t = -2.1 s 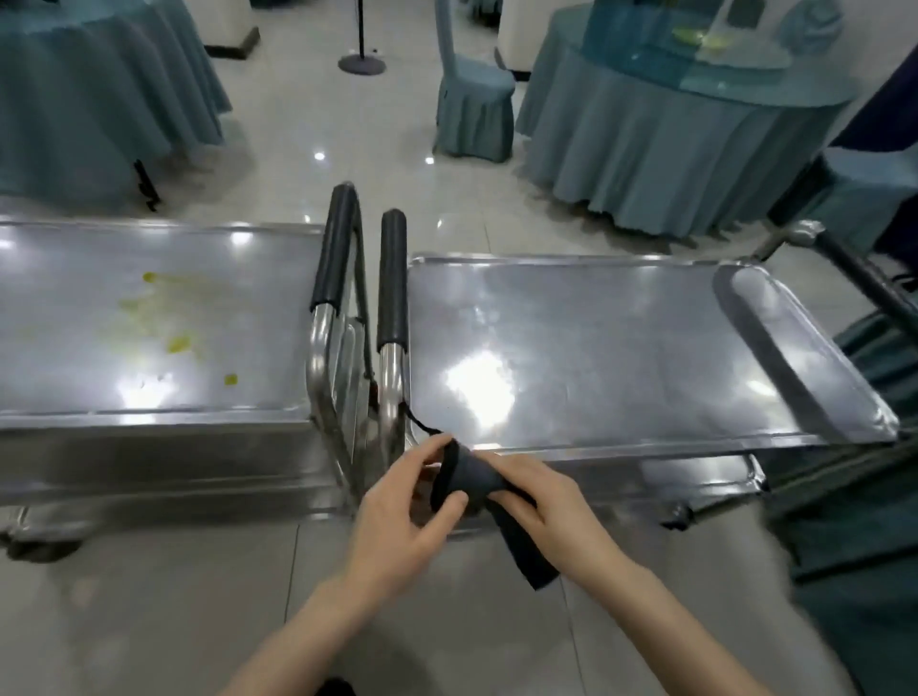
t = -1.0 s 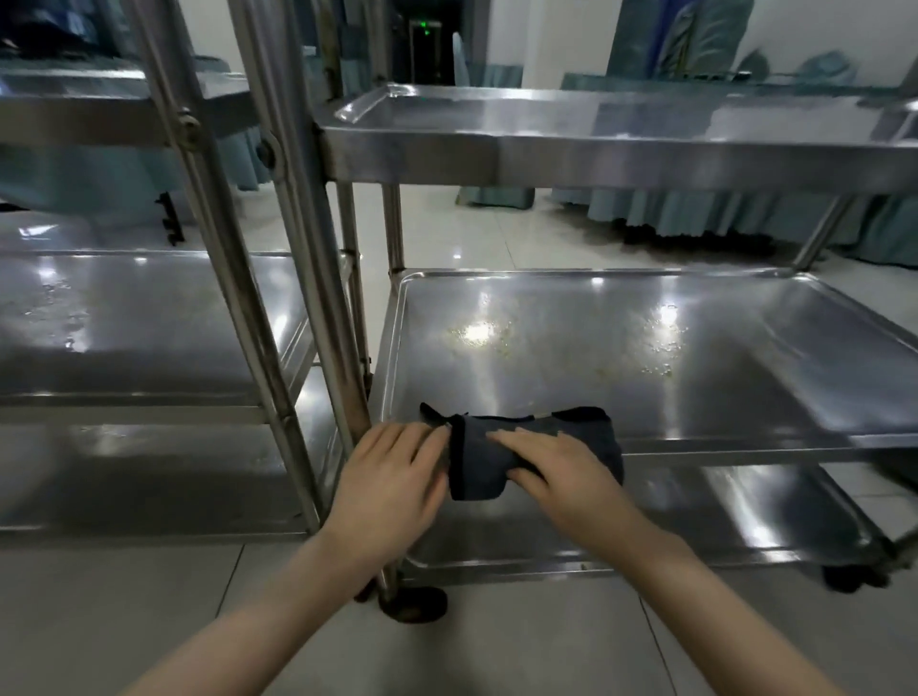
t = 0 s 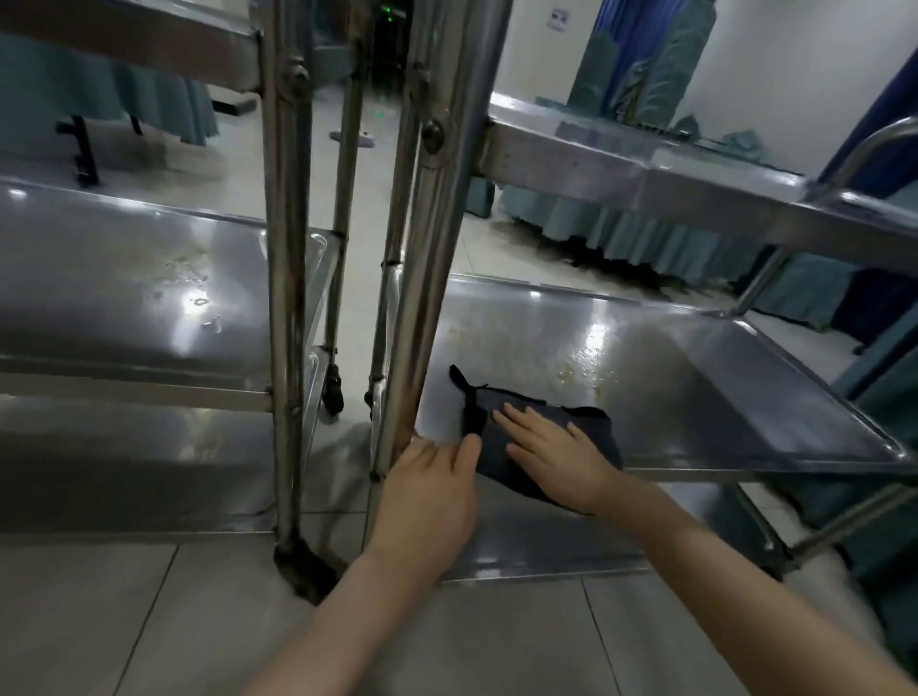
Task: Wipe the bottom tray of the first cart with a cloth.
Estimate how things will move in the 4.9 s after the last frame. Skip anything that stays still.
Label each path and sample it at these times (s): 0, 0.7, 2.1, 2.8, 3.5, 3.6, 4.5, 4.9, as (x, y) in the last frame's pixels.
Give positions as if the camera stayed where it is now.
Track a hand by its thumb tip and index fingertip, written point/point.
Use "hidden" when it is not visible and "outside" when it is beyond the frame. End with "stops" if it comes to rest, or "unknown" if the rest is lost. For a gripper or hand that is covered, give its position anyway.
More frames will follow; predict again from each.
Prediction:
dark gray cleaning cloth: (538, 439) (498, 424) (568, 404) (611, 386) (642, 365) (637, 365) (717, 422) (698, 392)
left hand: (458, 492)/(465, 457) (462, 503)/(474, 473) (539, 413)/(509, 382) (596, 410)/(577, 374) (625, 427)/(610, 389) (629, 424)/(613, 383) (675, 417)/(658, 385) (669, 420)/(666, 384)
right hand: (508, 444)/(495, 410) (479, 434)/(453, 404) (544, 399)/(531, 363) (587, 379)/(579, 348) (620, 361)/(614, 343) (613, 363)/(607, 343) (700, 429)/(678, 395) (669, 381)/(670, 362)

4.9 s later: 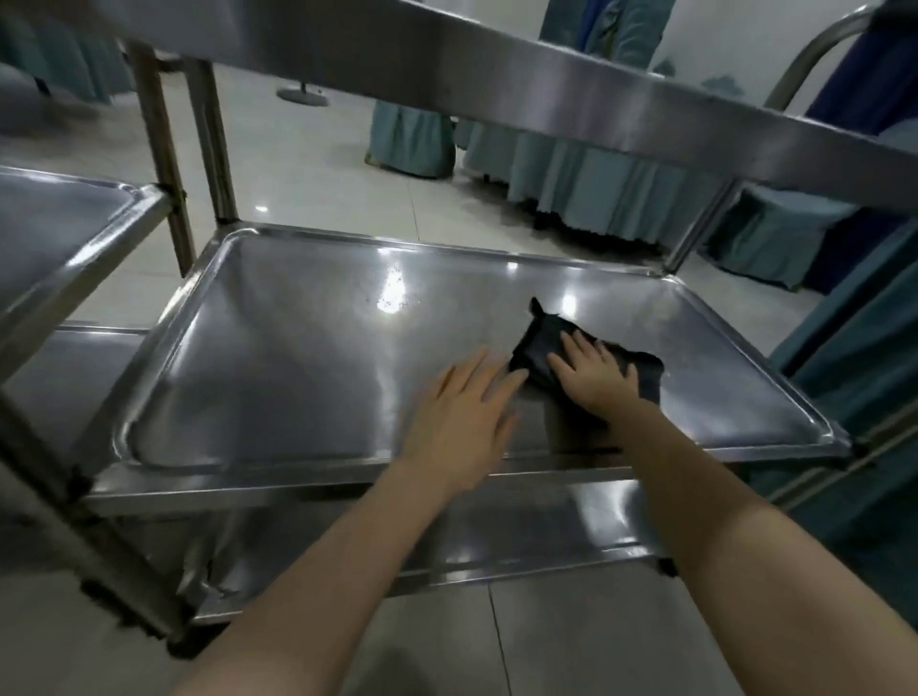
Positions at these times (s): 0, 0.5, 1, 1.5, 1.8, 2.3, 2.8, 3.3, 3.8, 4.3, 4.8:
dark gray cleaning cloth: (588, 367) (602, 391) (641, 428) (672, 401) (681, 378) (749, 421) (707, 362) (705, 337) (749, 376) (671, 352) (637, 364)
left hand: (511, 409)/(517, 362) (521, 410)/(525, 375) (523, 406)/(518, 364) (646, 394)/(623, 360) (677, 401)/(650, 366) (698, 405)/(662, 366) (697, 411)/(666, 375) (692, 410)/(663, 384) (696, 412)/(663, 380) (660, 398)/(634, 365) (652, 385)/(644, 357)
right hand: (551, 355)/(561, 333) (576, 389)/(573, 354) (622, 442)/(601, 398) (650, 411)/(628, 369) (658, 379)/(648, 340) (741, 431)/(705, 390) (684, 362)/(672, 336) (684, 335)/(679, 317) (726, 371)/(716, 345) (653, 353)/(640, 328) (616, 373)/(600, 342)

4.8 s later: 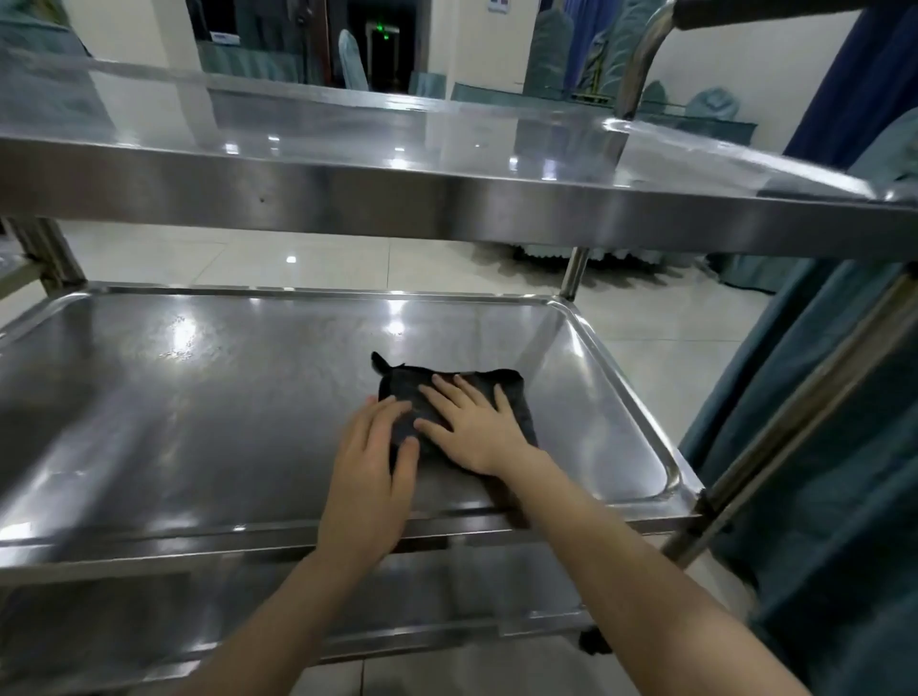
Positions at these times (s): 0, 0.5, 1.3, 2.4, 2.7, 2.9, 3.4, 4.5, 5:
dark gray cleaning cloth: (455, 410) (484, 443) (378, 502) (484, 441) (228, 411) (334, 412) (240, 384) (165, 402) (143, 371)
left hand: (407, 440)/(407, 407) (282, 504)/(291, 457) (259, 484)/(276, 436) (114, 459)/(147, 409) (112, 457)/(146, 406) (121, 465)/(159, 417) (152, 463)/(160, 404) outside outside
right hand: (416, 423)/(420, 387) (445, 442)/(466, 403) (335, 514)/(359, 455) (446, 434)/(469, 399) (173, 423)/(195, 383) (293, 416)/(308, 378) (194, 393)/(212, 361) (113, 412)/(138, 375) (89, 376)/(124, 347)

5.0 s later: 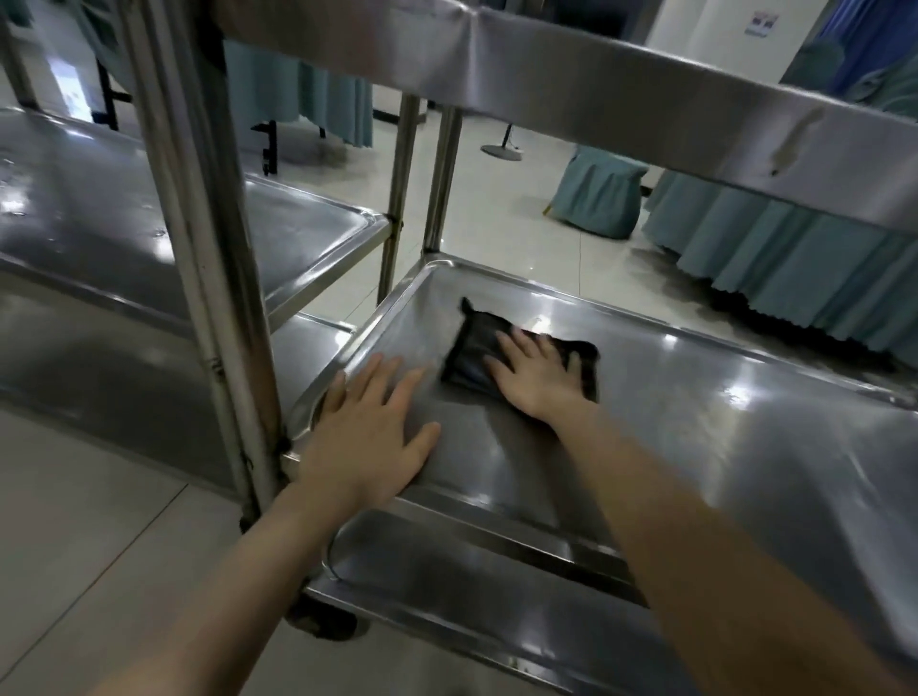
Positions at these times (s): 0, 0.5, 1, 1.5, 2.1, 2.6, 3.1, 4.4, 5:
dark gray cleaning cloth: (519, 362) (594, 406) (429, 392) (471, 398) (521, 502) (771, 622) (752, 612) outside outside
left hand: (433, 416)/(420, 354) (411, 404)/(386, 351) (391, 371)/(367, 321) (398, 374)/(381, 333) (391, 377)/(400, 352) (415, 407)/(410, 377) (603, 474)/(594, 429) outside outside
right hand: (487, 355)/(498, 331) (560, 404)/(564, 371) (396, 404)/(387, 358) (432, 400)/(438, 361) (480, 518)/(467, 451) (735, 656)/(705, 560) (719, 627)/(684, 547) outside outside

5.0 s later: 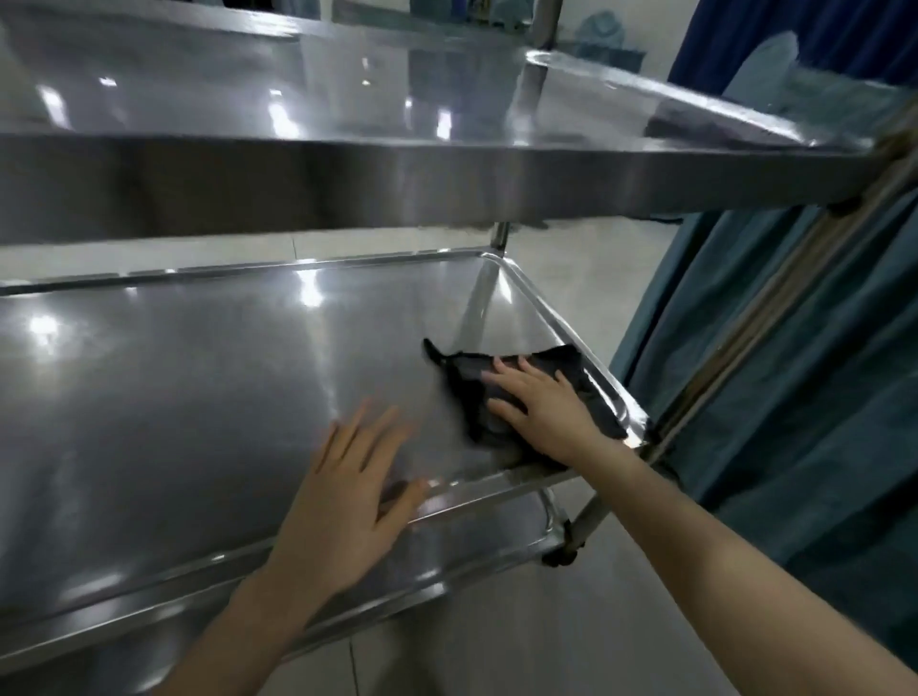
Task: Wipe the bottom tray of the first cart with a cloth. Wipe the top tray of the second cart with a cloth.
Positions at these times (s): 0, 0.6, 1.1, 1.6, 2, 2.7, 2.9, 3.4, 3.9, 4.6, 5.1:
dark gray cleaning cloth: (528, 402) outside hidden outside outside outside outside outside outside (286, 44) (339, 248)
left hand: (423, 478)/(411, 432) (697, 309)/(647, 244) unknown
right hand: (490, 400)/(483, 370) outside unknown

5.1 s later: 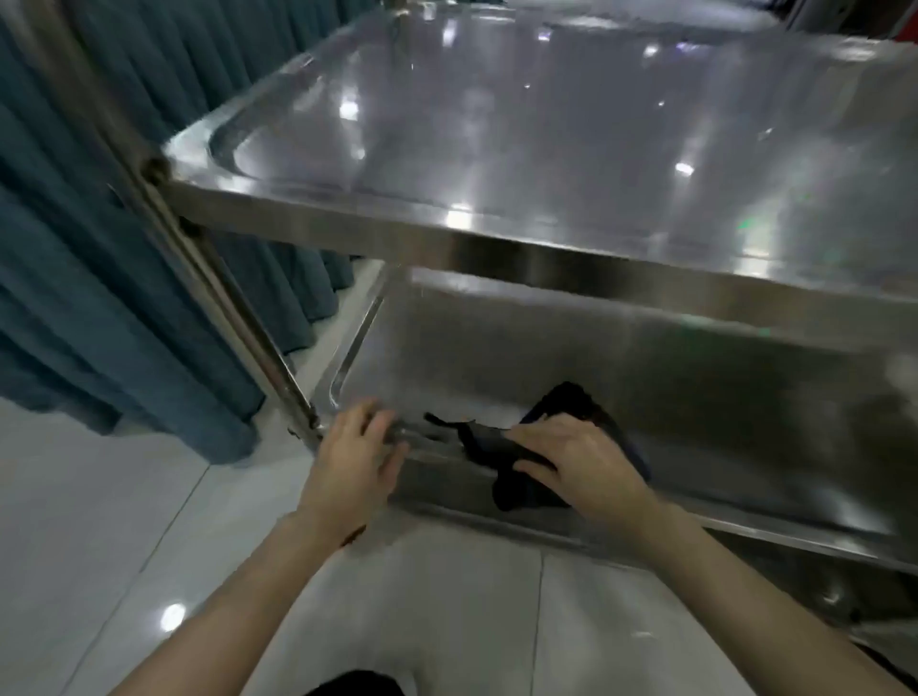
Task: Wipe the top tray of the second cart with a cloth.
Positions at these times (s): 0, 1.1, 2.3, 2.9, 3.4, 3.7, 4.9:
dark gray cleaning cloth: (552, 449) (514, 386) (447, 306) (460, 306) (506, 395) (516, 342) (700, 363)
left hand: (400, 448)/(394, 420) (400, 377)/(390, 337) (374, 364)/(358, 321) (372, 362)/(361, 321) (397, 375)/(387, 337) (409, 385)/(400, 345) (597, 411)/(578, 386)
right hand: (516, 455)/(506, 426) (473, 388)/(464, 351) (405, 310)/(405, 282) (416, 304)/(417, 278) (476, 393)/(462, 359) (472, 341)/(472, 312) (654, 346)/(664, 319)

